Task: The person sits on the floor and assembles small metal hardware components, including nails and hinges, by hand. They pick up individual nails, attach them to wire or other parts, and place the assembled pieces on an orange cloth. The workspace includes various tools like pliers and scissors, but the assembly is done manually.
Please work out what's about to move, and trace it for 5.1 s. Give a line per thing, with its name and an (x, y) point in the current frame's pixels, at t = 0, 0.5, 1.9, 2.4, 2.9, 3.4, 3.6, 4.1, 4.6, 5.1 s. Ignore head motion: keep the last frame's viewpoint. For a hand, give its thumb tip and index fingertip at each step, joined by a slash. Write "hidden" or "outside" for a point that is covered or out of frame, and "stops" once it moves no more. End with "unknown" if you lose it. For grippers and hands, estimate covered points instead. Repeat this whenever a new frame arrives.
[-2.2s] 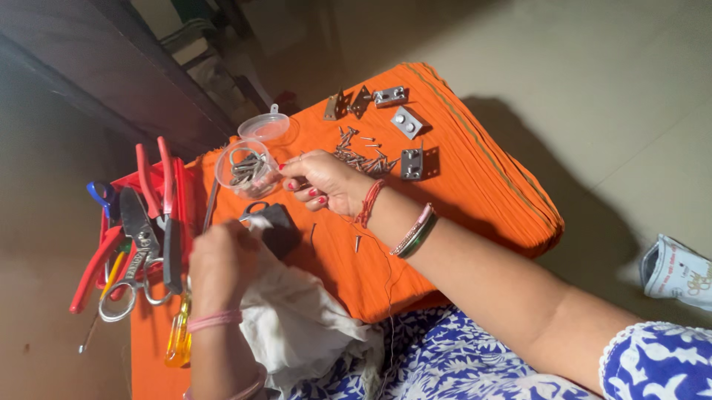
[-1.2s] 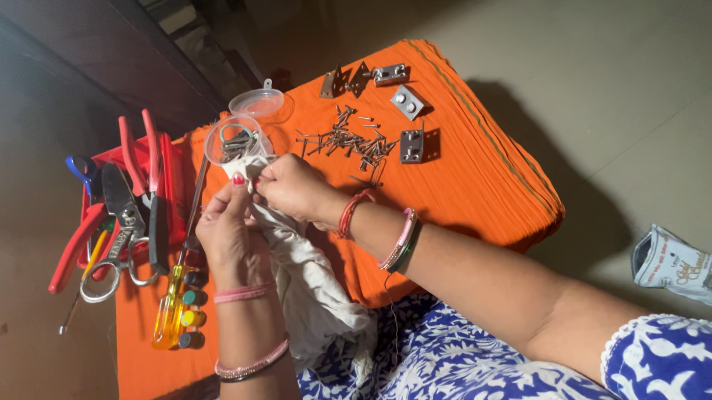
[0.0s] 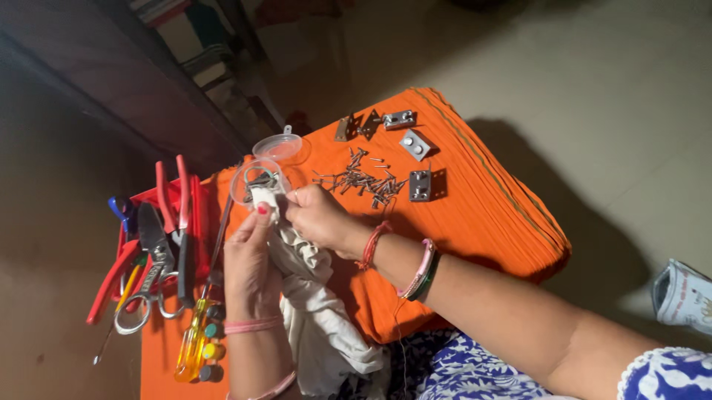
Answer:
white cloth rag: (317, 311) (319, 309) (309, 293) (299, 296) (258, 279) (313, 289) (313, 287) (336, 291) (347, 312) (337, 301)
thin metal wire: (397, 322) (365, 296) (347, 278) (335, 277) hidden hidden hidden (298, 114) (310, 90) (315, 90)
left hand: (264, 211)/(272, 203) (281, 218)/(288, 220) (277, 189)/(282, 186) (235, 182)/(240, 184) (167, 184)/(174, 175) (293, 180)/(299, 184) (289, 180)/(299, 183) (317, 170)/(324, 180) (325, 183)/(329, 196) (307, 180)/(315, 189)
right hand: (277, 201)/(282, 222) (290, 214)/(293, 234) (289, 196)/(293, 217) (283, 217)/(293, 235) (304, 201)/(315, 225) (301, 200)/(316, 220) (320, 150)/(320, 170) (310, 147)/(306, 151) (312, 121)/(313, 112) (309, 98)/(295, 108)

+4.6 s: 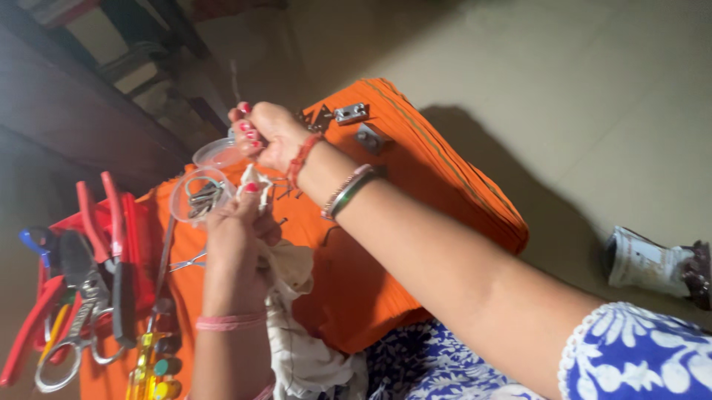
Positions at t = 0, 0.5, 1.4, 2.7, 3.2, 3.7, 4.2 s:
white cloth rag: (289, 322) (293, 301) (295, 310) (294, 296) (286, 302) (278, 316) (264, 329)
thin metal wire: (236, 89) (239, 89) (259, 64) (284, 75) (221, 116) (251, 103) (291, 71)
left hand: (253, 187)/(257, 201) (231, 185)/(241, 194) (258, 199)/(272, 222) (256, 212)/(270, 218) (247, 208)/(261, 220) (249, 197)/(266, 211) (232, 235)/(248, 264)
right hand: (244, 123)/(243, 112) (234, 97)/(219, 110) (254, 88)/(254, 103) (270, 91)/(268, 100) (277, 63)/(259, 75) (243, 136)/(236, 129) (306, 43)/(308, 41)

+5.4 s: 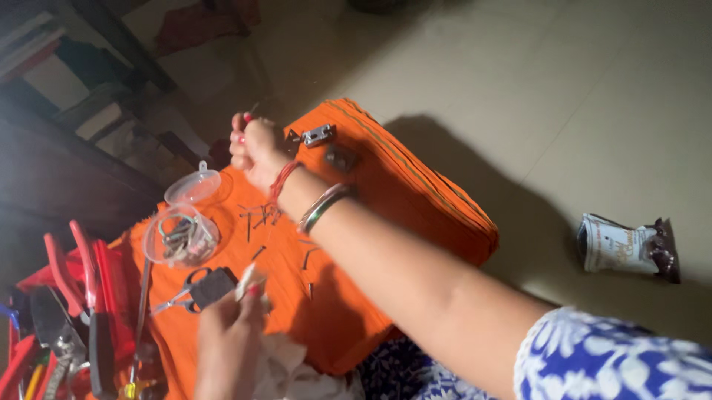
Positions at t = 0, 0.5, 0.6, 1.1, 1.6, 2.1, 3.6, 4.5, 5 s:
white cloth rag: (284, 367) (211, 355) stops
thin metal wire: (251, 111) (175, 206) (140, 196) (136, 221) (148, 210) (189, 224) (149, 240) (122, 294) (122, 309)
left hand: (255, 289)/(265, 300) (178, 243)/(162, 204) (177, 224)/(173, 196) (102, 226)/(104, 222) (129, 201)/(129, 194) (142, 243)/(147, 212) (189, 239)/(196, 231) (193, 238)/(200, 232) (196, 255)/(202, 245)
right hand: (243, 119)/(236, 124) (199, 219)/(194, 230) (200, 225)/(193, 235) (229, 215)/(228, 226) (236, 208)/(237, 220) (241, 213)/(243, 226) (212, 229)/(218, 227) (225, 220)/(215, 220) (222, 235)/(221, 232)

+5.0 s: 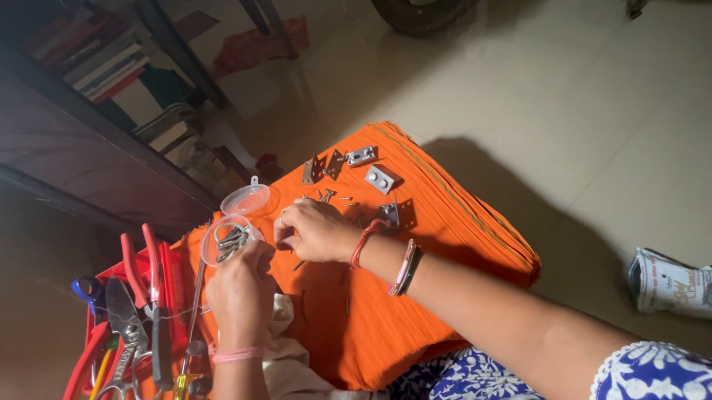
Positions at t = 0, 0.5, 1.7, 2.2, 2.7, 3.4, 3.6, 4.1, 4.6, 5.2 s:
thin metal wire: (200, 307) (259, 257) (187, 314) (168, 280) (234, 221) (245, 222) (244, 221) (256, 230) (253, 236) (258, 238)
left hand: (263, 262)/(269, 253) (253, 273)/(253, 266) (252, 292)/(248, 279) (234, 257)/(232, 246) (224, 235)/(225, 219) (244, 235)/(242, 229) (243, 241)/(242, 226) (270, 247)/(269, 240) (258, 253)/(259, 247) (262, 255)/(263, 250)
right hand: (286, 244)/(285, 242) (279, 249)/(279, 246) (277, 281)/(274, 280) (271, 254)/(266, 259) (267, 226)/(255, 220) (264, 227)/(255, 213) (267, 221)/(256, 203) (264, 216)/(258, 209) (260, 227)/(251, 217) (266, 227)/(255, 223)

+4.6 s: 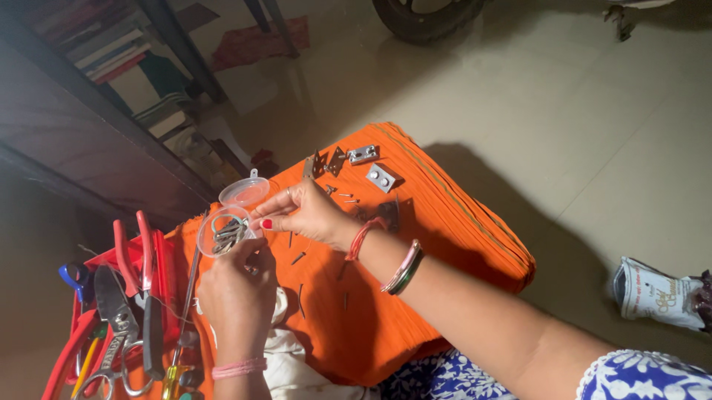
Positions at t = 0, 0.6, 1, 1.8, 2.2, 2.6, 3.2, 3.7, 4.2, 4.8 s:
thin metal wire: (256, 231) (261, 233) (261, 230) (260, 230) (259, 236) (261, 231) (255, 221) (263, 211) (262, 208) (282, 165)
left hand: (261, 248)/(261, 242) (265, 250)/(266, 245) (262, 244)/(262, 249) (257, 239)/(258, 240) (245, 235)/(247, 229) (248, 231)/(248, 226) (254, 216)/(261, 221) (263, 224)/(261, 219) (265, 228)/(260, 221) (263, 204)/(277, 179)
right hand: (263, 223)/(254, 213) (268, 223)/(258, 219) (278, 219)/(263, 219) (279, 242)/(260, 238) (280, 249)/(267, 245) (279, 246)/(266, 239) (280, 241)/(264, 223) (276, 216)/(266, 204) (270, 201)/(258, 193) (291, 145)/(280, 120)

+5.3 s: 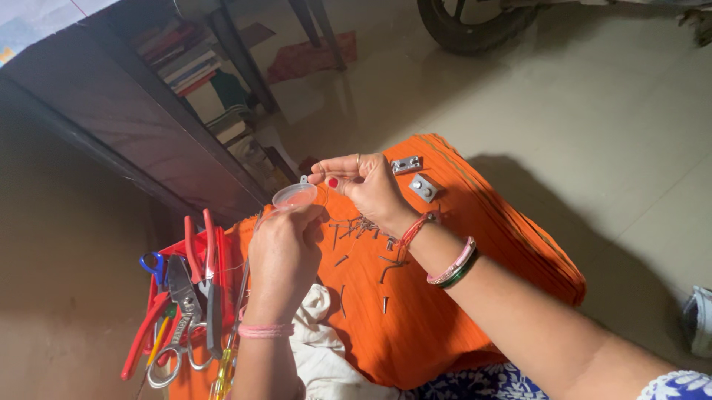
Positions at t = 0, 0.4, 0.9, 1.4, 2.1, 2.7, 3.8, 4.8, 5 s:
thin metal wire: (326, 197) (317, 203) (315, 208) (309, 207) (290, 215) (303, 212) (297, 183) (314, 185) (309, 189)
left hand: (314, 226)/(322, 217) (304, 231)/(314, 228) (307, 232)/(311, 226) (301, 227)/(304, 228) (276, 214)/(286, 211) (276, 208)/(290, 206) (286, 187)/(286, 179) (317, 212)/(315, 199) (309, 219)/(305, 210)
right hand: (329, 179)/(316, 169) (326, 184)/(314, 181) (323, 193)/(314, 186) (320, 203)/(303, 196) (324, 233)/(292, 214) (321, 213)/(307, 221) (332, 182)/(322, 176) (320, 168)/(312, 159) (318, 169)/(313, 158)

